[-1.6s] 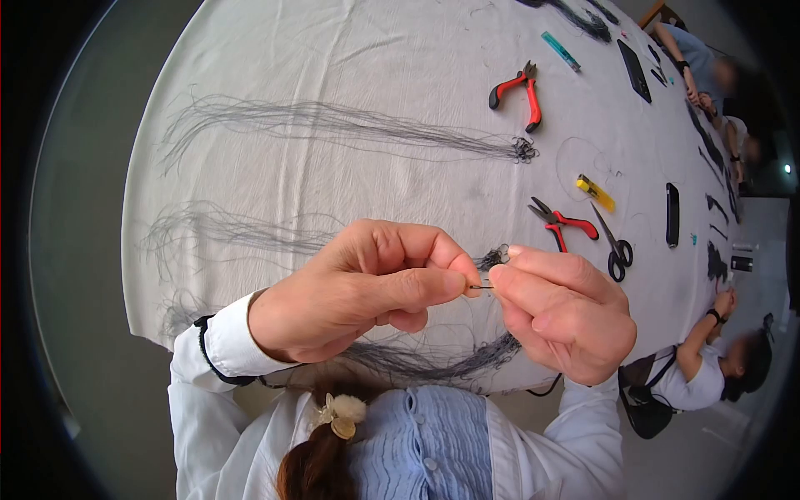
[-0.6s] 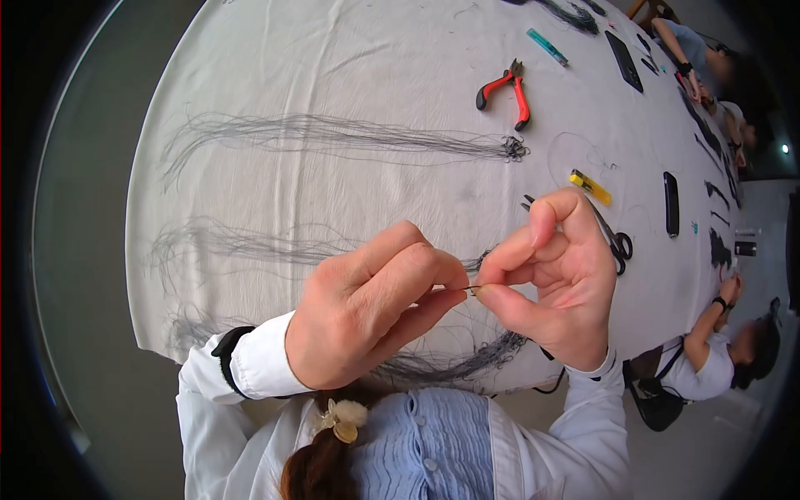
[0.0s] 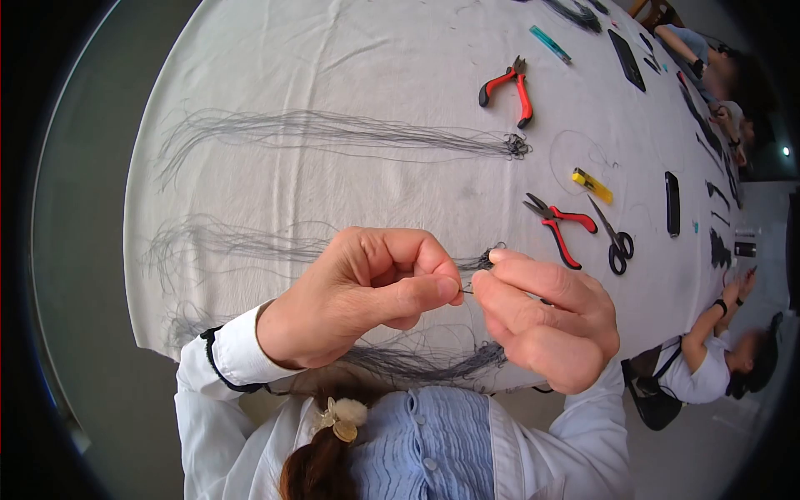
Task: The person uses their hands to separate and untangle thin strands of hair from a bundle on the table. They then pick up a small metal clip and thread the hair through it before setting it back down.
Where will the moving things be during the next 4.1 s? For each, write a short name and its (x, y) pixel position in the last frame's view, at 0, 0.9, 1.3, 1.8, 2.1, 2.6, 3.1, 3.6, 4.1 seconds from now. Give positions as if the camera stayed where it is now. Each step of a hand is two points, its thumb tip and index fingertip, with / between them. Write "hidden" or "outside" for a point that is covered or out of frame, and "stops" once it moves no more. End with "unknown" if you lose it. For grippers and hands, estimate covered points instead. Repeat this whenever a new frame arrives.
small fishhook with thin line: (468, 292) (475, 294) (472, 298) (472, 299) (473, 294) (589, 320) (504, 273) hidden hidden
left hand: (449, 287)/(450, 294) (442, 301)/(444, 278) (446, 303)/(444, 296) (457, 307)/(460, 300) (453, 291)/(450, 298) (224, 426)/(218, 412) (142, 239)/(140, 247) (152, 236)/(151, 218) (282, 332)/(271, 328)
right hand: (486, 298)/(515, 317) (492, 300)/(557, 254) (490, 301)/(550, 254) (492, 292)/(550, 260) (496, 292)/(548, 254) (595, 285)/(627, 256) (514, 268)/(532, 243) (532, 259)/(536, 256) (547, 323)/(552, 314)

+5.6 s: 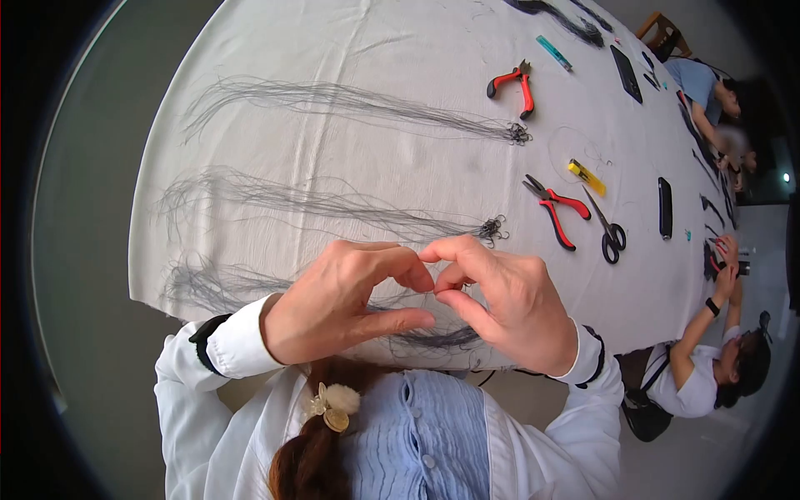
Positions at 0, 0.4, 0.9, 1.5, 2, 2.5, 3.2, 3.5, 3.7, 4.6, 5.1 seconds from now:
small fishhook with thin line: (434, 290) (438, 263) (487, 251) (483, 225) (479, 214) (466, 208) (463, 210) (470, 203) (469, 211) (470, 225) (464, 220)
left hand: (427, 328)/(420, 286) (430, 268)/(421, 270) (435, 250)/(436, 245) (468, 241)/(455, 207) (445, 231)/(456, 218) (438, 215)/(442, 205) (445, 206)/(440, 206) (443, 190)/(454, 203) (446, 200)/(455, 215) (437, 222)/(452, 207) (440, 224)/(432, 219)
right hand: (448, 287)/(441, 256) (487, 269)/(471, 230) (500, 244)/(484, 212) (497, 219)/(494, 212) (492, 214)/(496, 208) (477, 215)/(476, 202) (477, 214)/(480, 202) (488, 209)/(489, 192) (487, 215)/(486, 197) (472, 222)/(472, 224) (478, 234)/(483, 229)

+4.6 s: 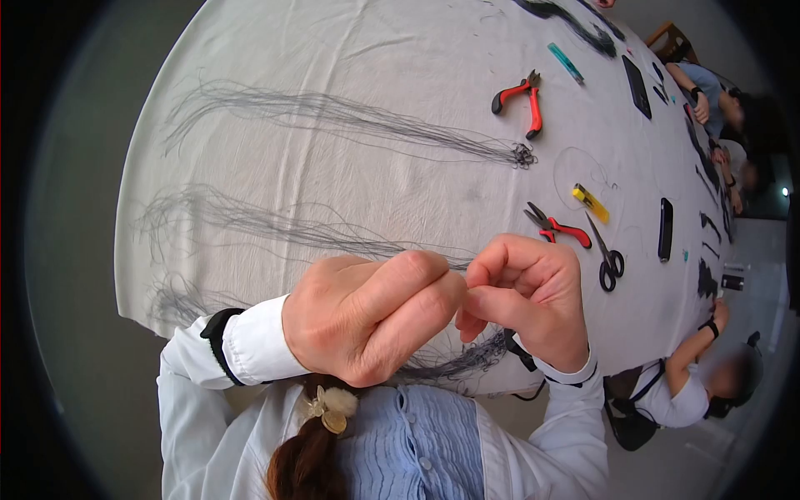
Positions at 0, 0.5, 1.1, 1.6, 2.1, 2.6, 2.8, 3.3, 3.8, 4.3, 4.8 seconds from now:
small fishhook with thin line: (466, 295) (461, 288) (475, 286) (468, 297) (458, 300) (468, 292) (468, 292) (467, 311) (467, 320) (495, 316) (633, 263)
left hand: (431, 286)/(448, 281) (434, 293)/(425, 290) (459, 316)/(452, 288) (433, 296)/(447, 289) (427, 298)/(426, 294) (438, 313)/(435, 283) (440, 307)/(438, 284) (428, 309)/(442, 306) (430, 318)/(442, 318) (411, 334)/(401, 325) outside/(149, 485)
right hand: (469, 290)/(469, 290) (475, 298)/(481, 298) (497, 275)/(499, 287) (486, 296)/(493, 297) (474, 287)/(481, 303) (489, 285)/(496, 288) (490, 295)/(496, 286) (480, 309)/(486, 311) (478, 323)/(487, 324) (507, 319)/(516, 320) (612, 239)/(618, 246)

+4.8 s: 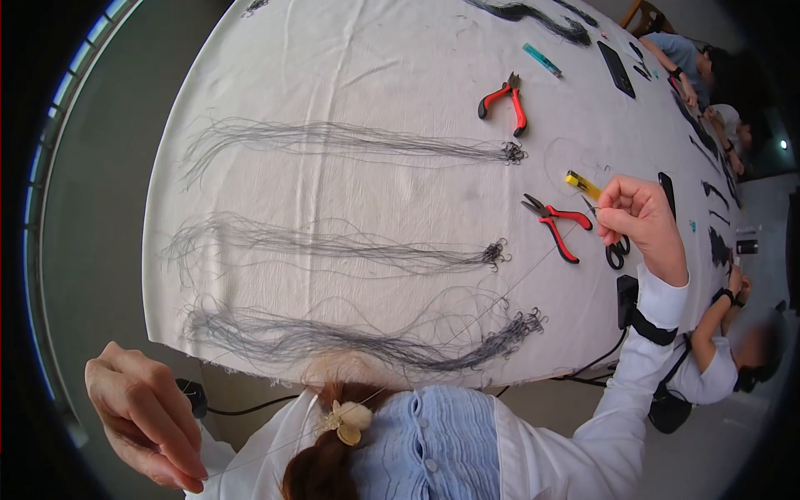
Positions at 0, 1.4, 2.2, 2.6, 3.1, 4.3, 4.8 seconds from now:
thick tangled bundle of dark lines with hooks: (381, 347) (381, 347) (458, 366) (445, 375) (456, 362) (469, 357) (433, 352)
left hand: (194, 495)/(179, 459) (387, 346)/(409, 305) (464, 353)/(467, 309) (481, 374)/(478, 364) (457, 376)/(451, 376) (463, 379)/(464, 371) (459, 368)/(469, 304)
right hand: (600, 210)/(607, 216) (507, 297)/(514, 293) (535, 324)/(542, 319) (513, 358)/(514, 347) (512, 349)/(510, 334) (509, 341)/(510, 332) (503, 353)/(500, 328)

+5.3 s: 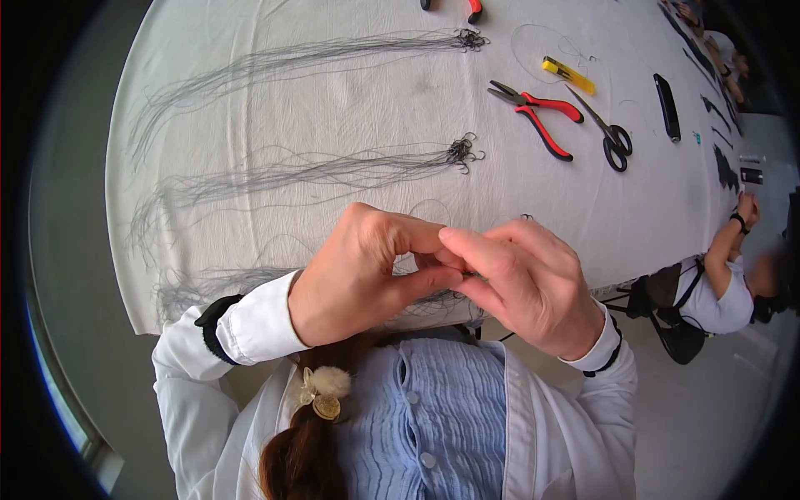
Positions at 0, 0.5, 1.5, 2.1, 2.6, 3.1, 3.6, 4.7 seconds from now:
small fishhook with thin line: hidden (467, 255) (477, 258) (479, 266) (464, 243) (436, 214) (429, 175) (417, 168)
thick tangled bundle of dark lines with hooks: (425, 297) (422, 294) (436, 293) (444, 296) (404, 291) (359, 273) stops
left hand: (450, 282)/(448, 268) (450, 256)/(445, 257) (456, 264)/(446, 267) (458, 270)/(447, 275) (456, 241)/(448, 252) (418, 215)/(413, 230) (406, 199)/(394, 175) (390, 159)/(404, 177)
right hand: (469, 266)/(455, 229) (478, 262)/(483, 246) (513, 259)/(509, 253) (518, 275)/(510, 264) (518, 271)/(513, 254) (470, 213)/(473, 196) (448, 178)/(455, 170) (439, 173)/(435, 156)

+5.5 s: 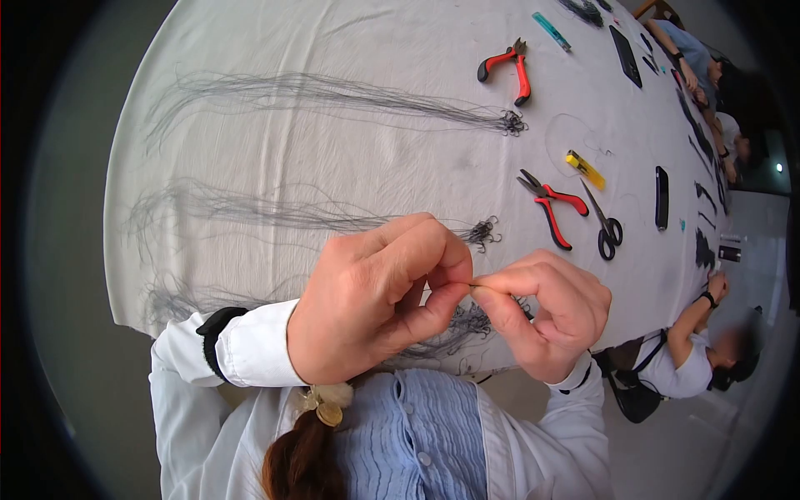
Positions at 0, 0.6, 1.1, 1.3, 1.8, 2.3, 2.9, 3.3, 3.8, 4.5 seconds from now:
small fishhook with thin line: (474, 285) (482, 292) (474, 289) (468, 292) (479, 319) (479, 308) (473, 313) (468, 312) (468, 328) (460, 301)
left hand: (445, 290)/(447, 277) (454, 294)/(463, 282) (449, 293)/(445, 287) (444, 295)/(446, 286) (443, 305)/(467, 298) (456, 316)/(451, 301) (448, 313)/(447, 312) (445, 313)/(438, 309) (446, 337)/(448, 330) (438, 306)/(435, 300)
right hand: (484, 286)/(494, 284) (494, 294)/(495, 305) (485, 283)/(498, 282) (481, 296)/(494, 291) (493, 313)/(481, 324) (488, 313)/(491, 321) (481, 320)/(493, 317) (491, 319)/(495, 309) (486, 306)/(484, 318) (477, 301)/(483, 291)

